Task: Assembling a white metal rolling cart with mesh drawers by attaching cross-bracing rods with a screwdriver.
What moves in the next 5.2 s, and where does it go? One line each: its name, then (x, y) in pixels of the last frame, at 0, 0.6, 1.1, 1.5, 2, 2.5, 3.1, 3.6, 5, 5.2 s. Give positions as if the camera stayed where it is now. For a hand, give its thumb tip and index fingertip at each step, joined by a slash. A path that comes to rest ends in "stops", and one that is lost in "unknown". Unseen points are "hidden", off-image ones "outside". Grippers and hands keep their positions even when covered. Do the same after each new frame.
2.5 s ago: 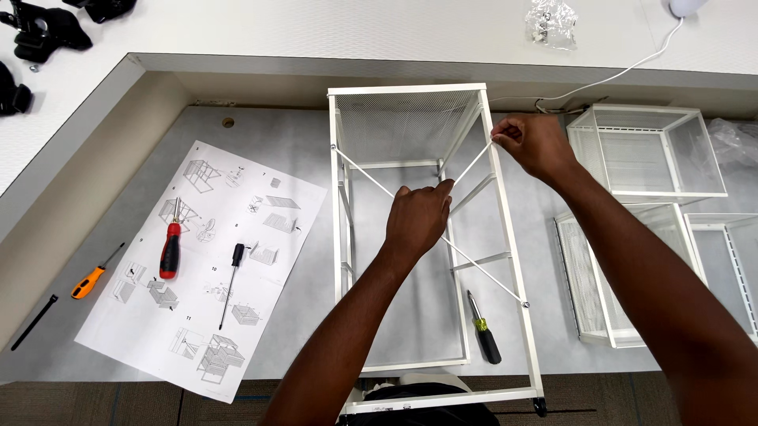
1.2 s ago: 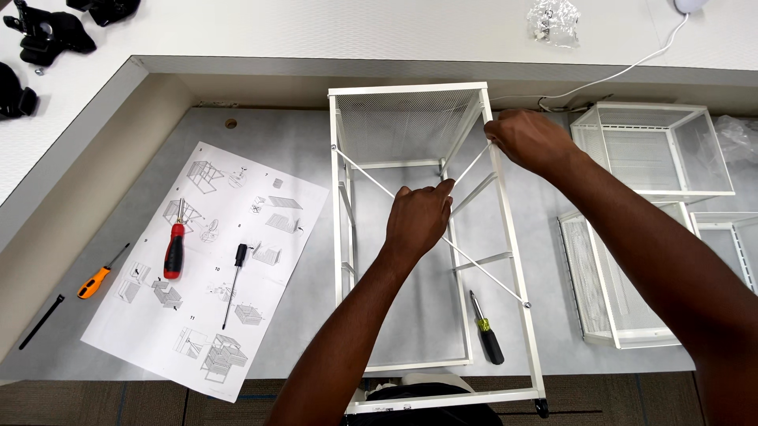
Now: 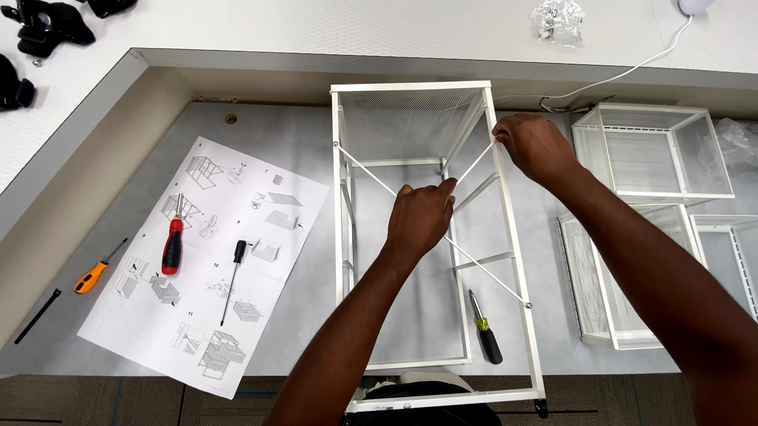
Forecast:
left hand: (448, 199)/(453, 184) (449, 199)/(453, 184) (449, 199)/(453, 186) (449, 199)/(453, 186) (448, 200)/(450, 187) (445, 203)/(447, 189) (444, 206)/(446, 192) (440, 211)/(444, 194) stops
right hand: (500, 135)/(499, 133) (500, 136)/(503, 137) (499, 140)/(500, 134) (501, 135)/(504, 135) (499, 135)/(506, 135) (499, 135)/(505, 141) (499, 141)/(499, 143) (490, 134)/(508, 156) (497, 142)/(499, 146) (498, 145)/(502, 148)

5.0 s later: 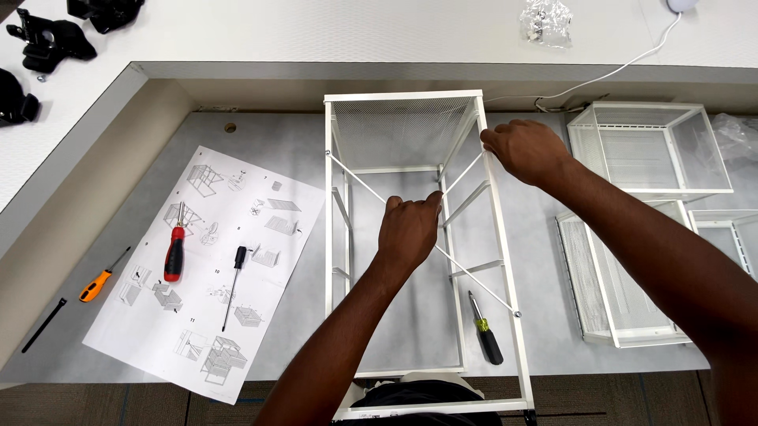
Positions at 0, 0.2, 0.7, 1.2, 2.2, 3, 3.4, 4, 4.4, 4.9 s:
black and yellow screwdriver: (483, 328) (483, 328) (483, 328) (483, 328) (594, 248) (552, 109) (541, 108) (538, 110) (532, 109) (529, 105)
left hand: (433, 212)/(436, 202) (435, 209)/(437, 199) (429, 218)/(431, 204) (425, 255)/(427, 230) (452, 271)/(456, 243) (451, 213)/(457, 176) stops
right hand: (489, 142)/(491, 146) (489, 144)/(494, 147) (525, 167)/(523, 165) (495, 332)/(499, 317) (587, 261)/(590, 255) (556, 104)/(571, 72) (542, 104)/(547, 75) (539, 104)/(542, 71) (542, 100)/(530, 60) (538, 84)/(525, 64)

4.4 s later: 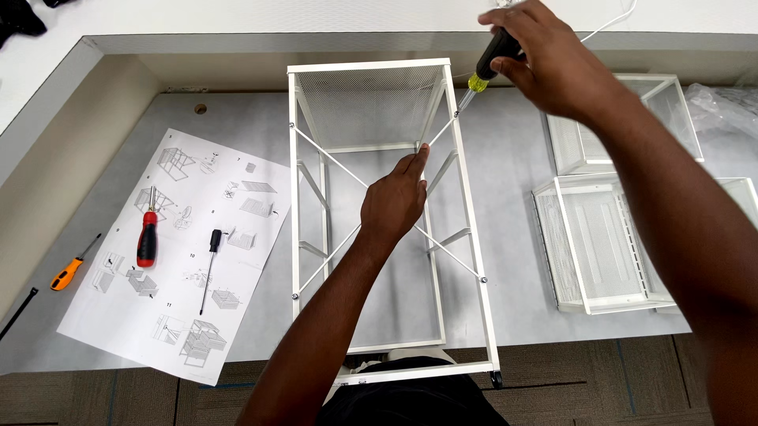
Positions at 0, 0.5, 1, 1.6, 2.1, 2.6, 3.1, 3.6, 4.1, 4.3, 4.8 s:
left hand: (421, 182)/(423, 146) (420, 182)/(422, 148) (393, 188)/(422, 146) (396, 183)/(422, 146) (398, 182)/(422, 146) (400, 181)/(423, 147) (401, 182)/(423, 147) (401, 182)/(423, 147) (407, 181)/(426, 151) stops
right hand: (498, 62)/(484, 20) (492, 45)/(481, 26) (469, 43)/(497, 40) (474, 30)/(482, 16) (491, 44)/(491, 23) (476, 62)/(486, 38) (473, 35)/(481, 39) (473, 49)/(493, 43) (475, 62)/(484, 40) (477, 48)/(499, 46) (485, 66)/(495, 46)

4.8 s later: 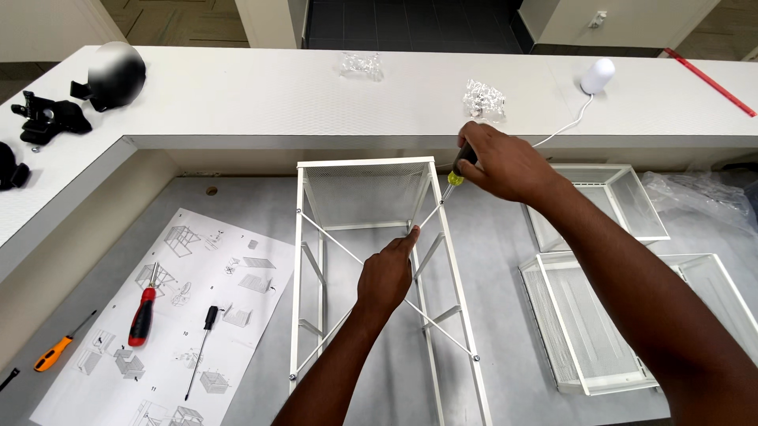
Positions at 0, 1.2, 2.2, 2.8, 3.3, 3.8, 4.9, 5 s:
black and yellow screwdriver: (461, 169) (464, 169) (463, 177) (459, 172) (450, 173) (465, 179) (291, 187) (289, 187)
left hand: (400, 259)/(416, 231) (402, 260)/(417, 231) (393, 269)/(401, 244) (337, 271)/(345, 246) (323, 267)/(332, 232) (324, 269)/(333, 233) (326, 267)/(329, 228) (325, 267)/(328, 228)
right hand: (460, 164)/(466, 149) (461, 166)/(466, 148) (462, 172)/(481, 161) (455, 169)/(485, 154) (447, 169)/(459, 148) (469, 152)/(491, 161) (288, 184)/(288, 161) (287, 185)/(288, 161)

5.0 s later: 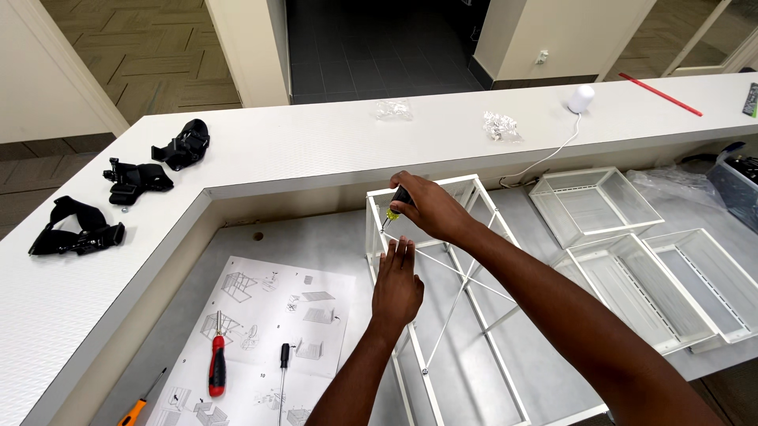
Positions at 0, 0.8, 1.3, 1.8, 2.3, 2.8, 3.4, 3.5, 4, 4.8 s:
right hand: (394, 206)/(393, 186) (396, 208)/(385, 196) (388, 186)/(398, 184) (392, 188)/(397, 182) (396, 200)/(394, 186) (386, 194)/(392, 183) (389, 201)/(390, 184) (387, 199)/(393, 189) (381, 204)/(385, 186) (403, 209)/(404, 195)

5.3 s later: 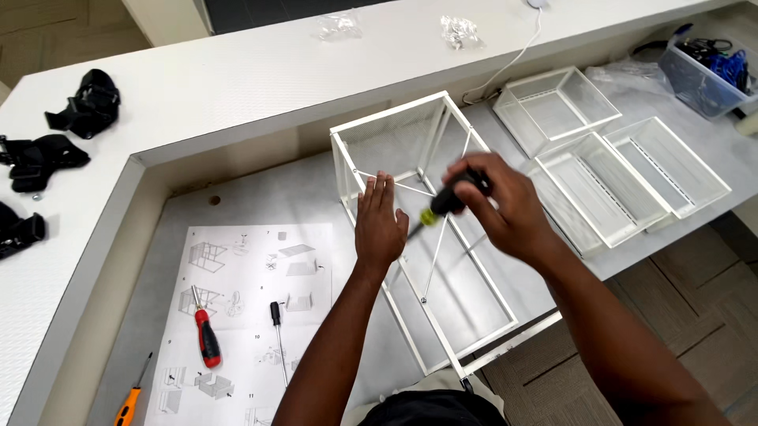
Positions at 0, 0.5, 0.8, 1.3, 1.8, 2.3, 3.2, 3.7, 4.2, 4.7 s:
black and yellow screwdriver: (439, 207) (451, 274) (450, 276) (444, 275) (448, 276) (447, 278) (451, 274) (445, 270) (445, 278) (451, 282)
right hand: (459, 184)/(454, 170) (459, 266)/(454, 253) (457, 270)/(443, 254) (448, 269)/(429, 250) (446, 274)/(436, 244) (444, 281)/(441, 259) (445, 278)/(445, 241) (442, 281)/(446, 234) (433, 276)/(426, 251) (442, 276)/(438, 258)

